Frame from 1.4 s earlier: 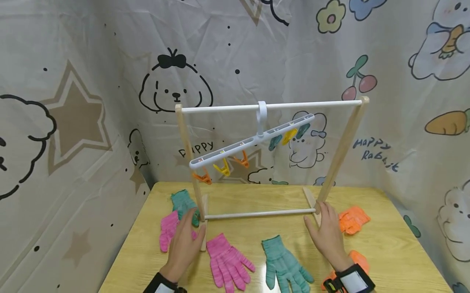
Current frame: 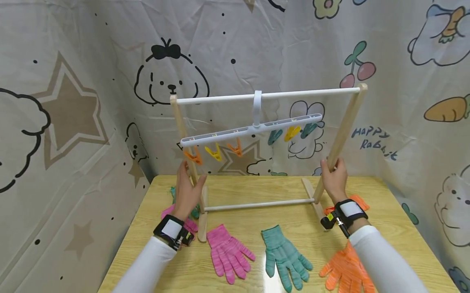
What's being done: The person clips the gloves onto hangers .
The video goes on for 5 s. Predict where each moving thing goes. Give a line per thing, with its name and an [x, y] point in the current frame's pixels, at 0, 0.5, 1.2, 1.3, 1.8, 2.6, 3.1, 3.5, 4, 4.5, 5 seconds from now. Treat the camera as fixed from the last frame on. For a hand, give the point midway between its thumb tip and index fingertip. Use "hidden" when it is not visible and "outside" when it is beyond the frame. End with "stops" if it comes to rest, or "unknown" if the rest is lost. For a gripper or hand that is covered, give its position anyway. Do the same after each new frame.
left hand: [193, 166] [196, 159] [196, 162] [197, 162] [195, 165] [195, 161] [195, 162] [195, 161] [196, 158] [195, 155] [197, 154]

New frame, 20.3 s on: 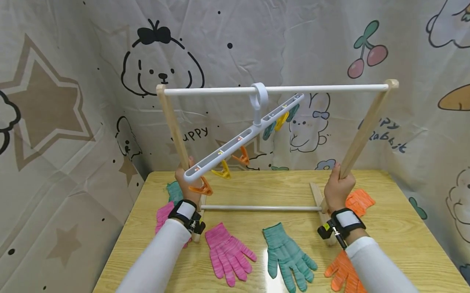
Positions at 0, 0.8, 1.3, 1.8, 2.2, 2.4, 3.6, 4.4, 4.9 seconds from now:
left hand: [191, 161] [191, 161] [190, 162] [190, 162] [190, 163] [191, 161] [191, 163] [193, 169] [190, 176]

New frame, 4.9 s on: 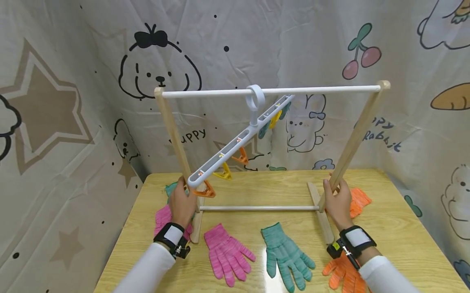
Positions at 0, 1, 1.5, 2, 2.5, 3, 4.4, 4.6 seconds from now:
left hand: [188, 177] [182, 196] [186, 207] [202, 217] [205, 224] [209, 227] [209, 236] [210, 235]
right hand: [319, 176] [325, 198] [313, 210] [298, 219] [283, 228] [268, 238] [250, 245] [249, 244]

